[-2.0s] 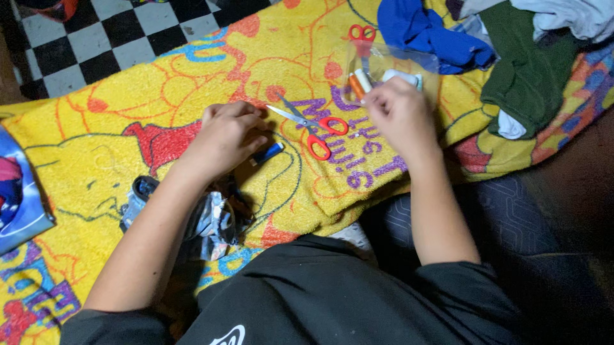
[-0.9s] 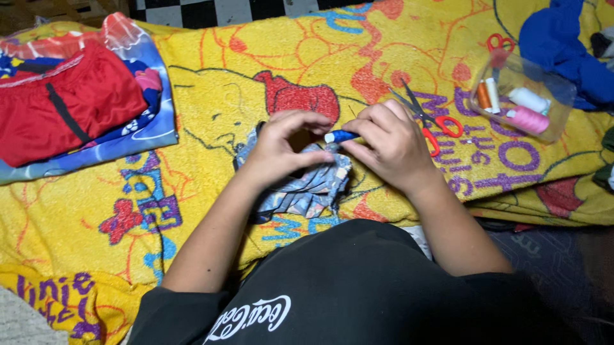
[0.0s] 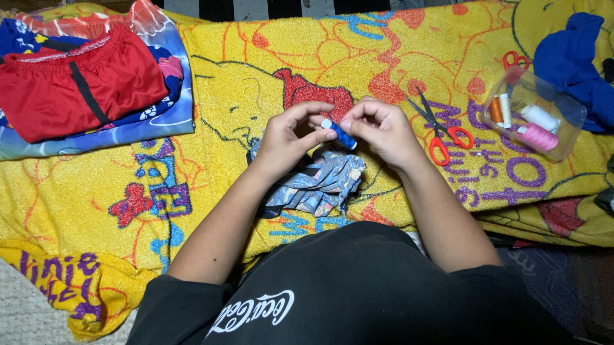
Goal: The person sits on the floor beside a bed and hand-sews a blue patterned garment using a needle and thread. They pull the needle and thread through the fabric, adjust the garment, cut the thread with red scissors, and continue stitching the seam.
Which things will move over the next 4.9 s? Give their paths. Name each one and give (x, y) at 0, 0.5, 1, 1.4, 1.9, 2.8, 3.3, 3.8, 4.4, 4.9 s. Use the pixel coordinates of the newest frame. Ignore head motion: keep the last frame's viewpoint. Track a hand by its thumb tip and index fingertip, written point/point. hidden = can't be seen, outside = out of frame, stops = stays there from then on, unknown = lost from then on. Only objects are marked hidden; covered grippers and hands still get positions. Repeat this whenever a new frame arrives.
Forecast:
blue thread spool: (339, 134) (330, 112) (321, 128) stops
sewing needle: hidden hidden hidden hidden hidden (300, 86) (255, 87) (296, 106) (364, 119) (376, 124)
left hand: (331, 136)/(331, 108) (315, 123)/(314, 109) (321, 128)/(322, 117) (355, 120)/(346, 100) (295, 74)/(296, 90) (288, 79)/(296, 80) (253, 89)/(260, 80) (293, 110)/(301, 94) (357, 129)/(361, 121) (369, 132)/(373, 122)
right hand: (347, 124)/(346, 123) (404, 86)/(402, 87) (407, 94)/(406, 95) (367, 114)/(364, 113) (351, 116)/(355, 116) (324, 109)/(326, 108) (311, 92)/(312, 91) (333, 103)/(336, 100) (380, 126)/(386, 123) (386, 127)/(394, 124)

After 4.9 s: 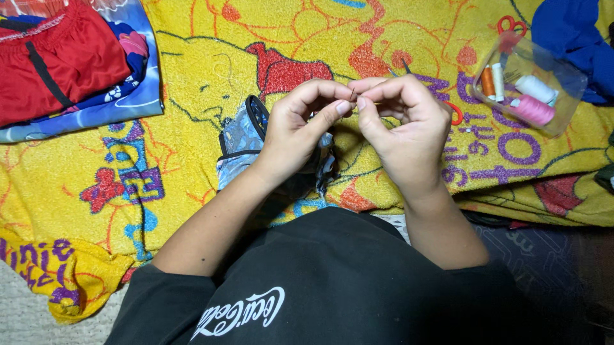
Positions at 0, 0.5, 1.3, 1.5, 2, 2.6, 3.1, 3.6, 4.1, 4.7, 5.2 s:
sewing needle: (351, 97) (334, 25) outside outside outside outside outside outside outside outside outside
left hand: (344, 106)/(349, 95) (334, 100)/(340, 88) outside outside outside outside outside outside outside outside outside
right hand: (361, 100)/(368, 95) (354, 91)/(359, 87) outside outside outside unknown

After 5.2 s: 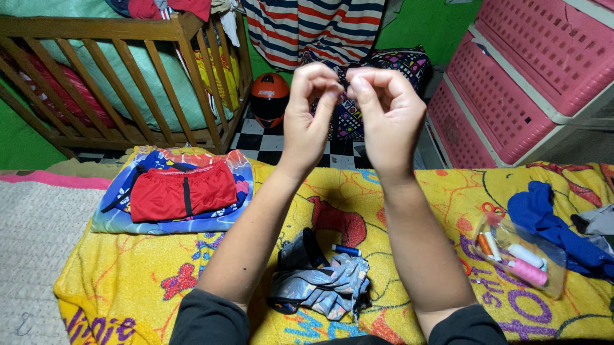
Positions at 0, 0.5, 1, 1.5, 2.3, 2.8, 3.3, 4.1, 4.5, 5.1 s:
sewing needle: (342, 87) (355, 96) (351, 92) (345, 93) (347, 104) (352, 109) (349, 122) hidden hidden hidden
left hand: (338, 91)/(335, 80) (351, 99)/(350, 96) (347, 94)/(342, 97) (341, 97)/(336, 99) (340, 106)/(335, 88) (348, 116)/(349, 108) (344, 130)/(346, 123) (329, 174)/(329, 172) (328, 179)/(328, 177) (264, 172)/(264, 170)
right hand: (359, 81)/(359, 78) (363, 99)/(362, 100) (395, 95)/(415, 67) (351, 102)/(351, 97) (361, 90)/(364, 90) (359, 96)/(359, 95) (356, 117)/(361, 120) (352, 170)/(354, 170) (363, 173)/(363, 172) (453, 173)/(454, 173)

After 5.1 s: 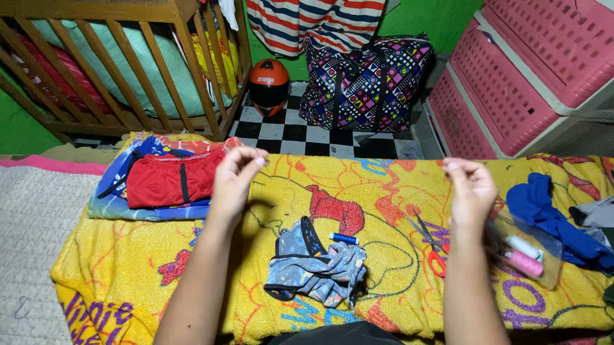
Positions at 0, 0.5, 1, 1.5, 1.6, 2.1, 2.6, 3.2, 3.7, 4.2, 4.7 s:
sewing needle: hidden (347, 188) (350, 178) (347, 162) (347, 162) (347, 162) (347, 161) (348, 164) (347, 164) (348, 175) (308, 193)
left hand: (262, 160)/(262, 157) (342, 189)/(343, 185) (343, 181)/(346, 175) (343, 168)/(345, 162) (343, 168)/(345, 163) unknown
right hand: (454, 162)/(455, 162) (378, 183)/(378, 181) (357, 179)/(362, 178) (352, 164)/(359, 163) (351, 165)/(358, 164) (350, 164)/(357, 164) (351, 161)/(359, 162) (352, 163)/(360, 163) (353, 159)/(357, 157) (380, 156)/(377, 155) (400, 210)/(401, 211)

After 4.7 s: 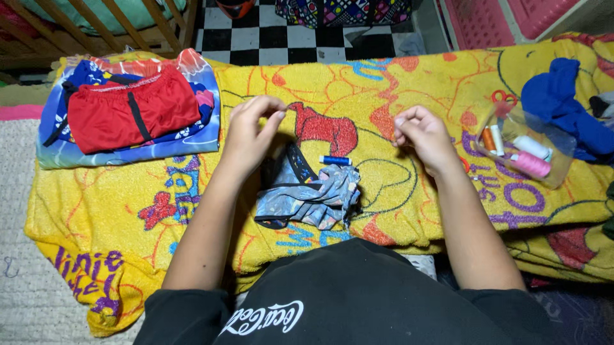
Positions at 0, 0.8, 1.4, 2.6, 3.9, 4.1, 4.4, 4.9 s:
blue thread spool: (335, 160) (359, 144) (373, 164) (401, 165) (446, 139) (451, 132) (470, 113) (440, 117)
sewing needle: (287, 109) (277, 122) (275, 132) hidden hidden hidden hidden hidden
left hand: (282, 114)/(280, 109) (277, 128)/(277, 127) (271, 137)/(269, 136) (227, 137)/(233, 135) (197, 150)/(198, 155) (194, 151)/(195, 156) (197, 151)/(198, 155) (226, 150)/(208, 148)
right hand: (396, 117)/(398, 119) (355, 156)/(359, 145) (383, 156)/(380, 142) (430, 146)/(434, 140) (464, 129)/(454, 136) (468, 127)/(463, 129) (483, 115)/(470, 118) (458, 117)/(441, 115)

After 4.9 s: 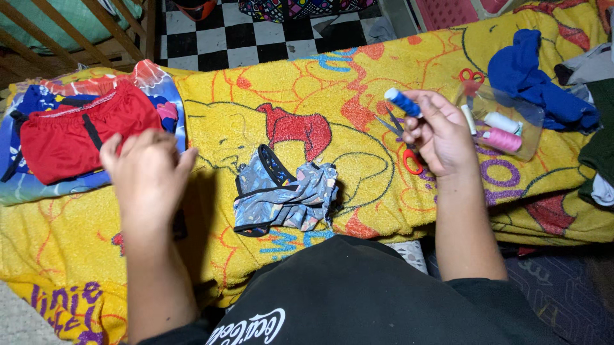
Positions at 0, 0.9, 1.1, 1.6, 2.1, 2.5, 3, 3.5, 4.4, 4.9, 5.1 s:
blue thread spool: (404, 103) (344, 123) (341, 130) (355, 128) (346, 118) stops
large red-handled scissors: (408, 142) (408, 142) (408, 142) (408, 142) (410, 145) (416, 151) (429, 150) (364, 153) (341, 145) (340, 139) (356, 134)
sewing needle: hidden hidden hidden (277, 119) (268, 129) (266, 130) (260, 147) (261, 155) (259, 167) (258, 170) (255, 170)
left hand: (197, 159)/(177, 159) (345, 145)/(338, 110) (342, 133)/(345, 131) (279, 116)/(278, 120) (267, 131)/(270, 130) (263, 136)/(265, 134) (257, 152)/(259, 148) (258, 159)/(260, 155) (255, 171)/(257, 169) (254, 173)/(255, 172) (250, 173)/(251, 171)
right hand: (426, 98)/(410, 98) (370, 112)/(365, 109) (366, 116)/(360, 114) (362, 132)/(364, 127) (412, 161)/(426, 142) (421, 170)/(438, 152) (434, 171)/(441, 156) (374, 151)/(367, 167) (357, 137)/(360, 159) (354, 142)/(354, 154) (362, 142)/(365, 150)

